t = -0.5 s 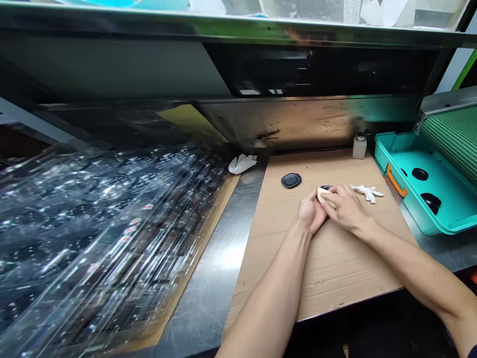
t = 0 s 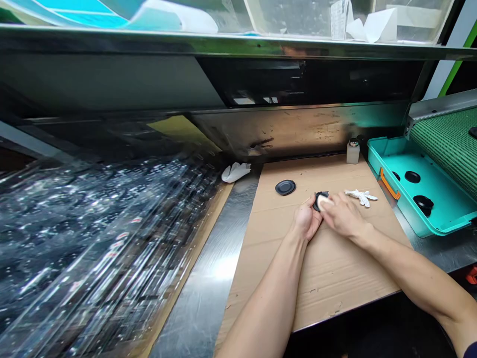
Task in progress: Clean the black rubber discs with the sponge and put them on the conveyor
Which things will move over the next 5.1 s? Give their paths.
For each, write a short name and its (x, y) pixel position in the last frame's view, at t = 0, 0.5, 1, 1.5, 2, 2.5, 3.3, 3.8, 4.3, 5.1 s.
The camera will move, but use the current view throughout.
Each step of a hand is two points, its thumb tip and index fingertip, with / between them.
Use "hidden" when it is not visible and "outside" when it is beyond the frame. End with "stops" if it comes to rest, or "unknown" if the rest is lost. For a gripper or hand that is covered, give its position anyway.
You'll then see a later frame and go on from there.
black rubber disc: (319, 200) (306, 195) (280, 191) (308, 206) (299, 212) (298, 209) (287, 200) (286, 193) (285, 186) (285, 186)
black rubber disc: hidden hidden hidden hidden hidden hidden hidden (467, 141) (441, 142) (307, 202)
cream half-round sponge: (324, 202) (337, 209) stops
small white cloth: (362, 197) (362, 197) (362, 197) (362, 197) (344, 188) (341, 190) (351, 190) hidden hidden (372, 201)
left hand: (316, 195)/(324, 191) (292, 192)/(304, 185) (287, 190)/(278, 187) (310, 219)/(317, 202) (307, 221)/(291, 191) (306, 217)/(286, 188) (296, 202)/(286, 185) (374, 148)/(369, 130) (447, 137)/(433, 137) (308, 196)/(306, 192)
right hand: (325, 207)/(324, 203) (340, 194)/(341, 191) (350, 192)/(348, 190) (350, 192)/(348, 191) (351, 190)/(350, 186) (352, 188)/(350, 185) (350, 191)/(348, 188) (346, 195)/(345, 195) (346, 196)/(344, 189) (334, 198)/(337, 191)

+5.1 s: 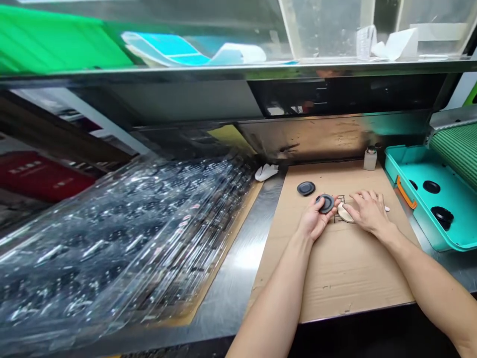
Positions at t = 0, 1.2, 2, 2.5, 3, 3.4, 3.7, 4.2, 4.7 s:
black rubber disc: (324, 204) (330, 206) (338, 212) (339, 212) (324, 203) (320, 202) (331, 199) stops
cream half-round sponge: (345, 213) (345, 213) (345, 213) (345, 213) (345, 213) (352, 211) (326, 204) (333, 199) (341, 194)
small white cloth: (386, 208) hidden (338, 199) (339, 201) (360, 190) (371, 201) (380, 209) stops
left hand: (325, 199)/(324, 195) (326, 195)/(340, 197) (335, 198)/(343, 212) (335, 197)/(343, 213) (322, 198)/(335, 195) (316, 194)/(330, 191) (323, 194)/(336, 191) stops
right hand: (349, 202)/(352, 196) (371, 141)/(372, 140) (340, 204)/(340, 205) (340, 203)/(340, 205) (354, 193)/(354, 192) (353, 215)/(352, 205) (329, 208)/(328, 199) (332, 208)/(329, 200) (339, 200)/(344, 184)

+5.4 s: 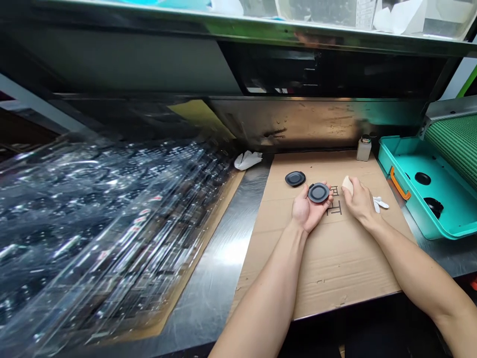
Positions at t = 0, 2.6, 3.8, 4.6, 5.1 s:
black rubber disc: (318, 193) (295, 179) stops
dark grey rubber disc: hidden (418, 149) (295, 219) stops
small white cloth: (380, 204) (380, 204) (340, 195) stops
left hand: (308, 185)/(325, 182) (391, 154)/(389, 147) (345, 199)/(342, 206) (343, 200)/(343, 204) (341, 203)/(343, 207)

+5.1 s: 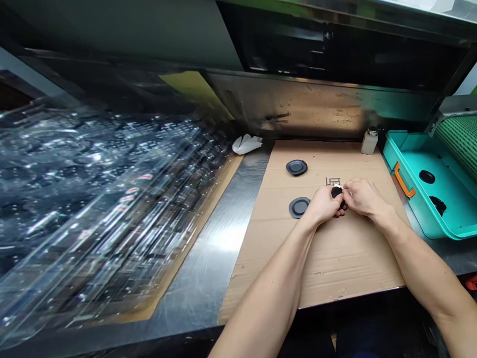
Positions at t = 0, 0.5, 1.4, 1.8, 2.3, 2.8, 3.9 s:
black rubber disc: (338, 196) (338, 193) (321, 183) (331, 175) (332, 180) stops
cream half-round sponge: hidden hidden (347, 181) (328, 179) (333, 184) (332, 186) (359, 183)
small white cloth: (344, 188) (344, 187) (365, 197) (375, 201) stops
left hand: (344, 196)/(346, 200) (346, 198)/(346, 201) (315, 177)/(331, 177) (322, 175)/(335, 172) (323, 177)/(333, 176) (325, 178)/(336, 174) (321, 173)/(335, 169)
right hand: (345, 189)/(344, 193) (346, 190)/(344, 194) (344, 188)/(342, 180) (326, 194)/(322, 184) (335, 190)/(333, 180) (334, 192)/(332, 185) (362, 196)/(369, 187)

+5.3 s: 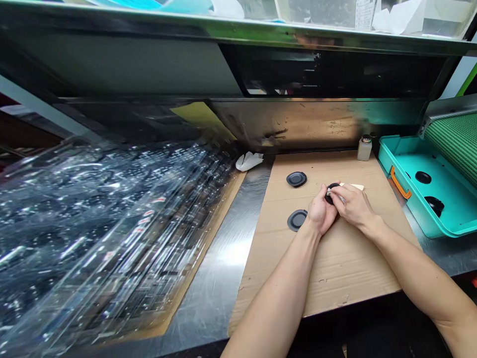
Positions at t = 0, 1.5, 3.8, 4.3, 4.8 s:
black rubber disc: hidden hidden hidden (365, 350) (357, 322)
cream half-round sponge: (356, 187) (332, 186) (363, 185) stops
small white cloth: (332, 191) hidden (361, 218) stops
orange air blow gun: outside outside outside (464, 275) outside
right hand: (332, 195)/(330, 197) (324, 196)/(324, 184) (402, 257)/(397, 246) (458, 274)/(453, 267) outside

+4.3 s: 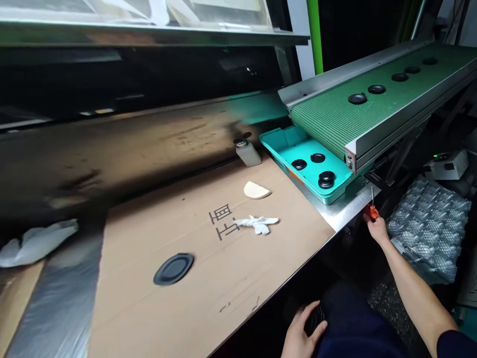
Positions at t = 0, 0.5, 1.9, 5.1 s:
black rubber disc: (316, 319) (307, 304) (300, 309) hidden
orange air blow gun: (373, 212) (363, 297) (319, 330) hidden
left hand: (327, 319)/(324, 302) (320, 303)/(312, 289) (290, 298)/(303, 296) outside
right hand: (365, 215)/(365, 211) (371, 301)/(362, 280) (335, 332)/(341, 322) unknown

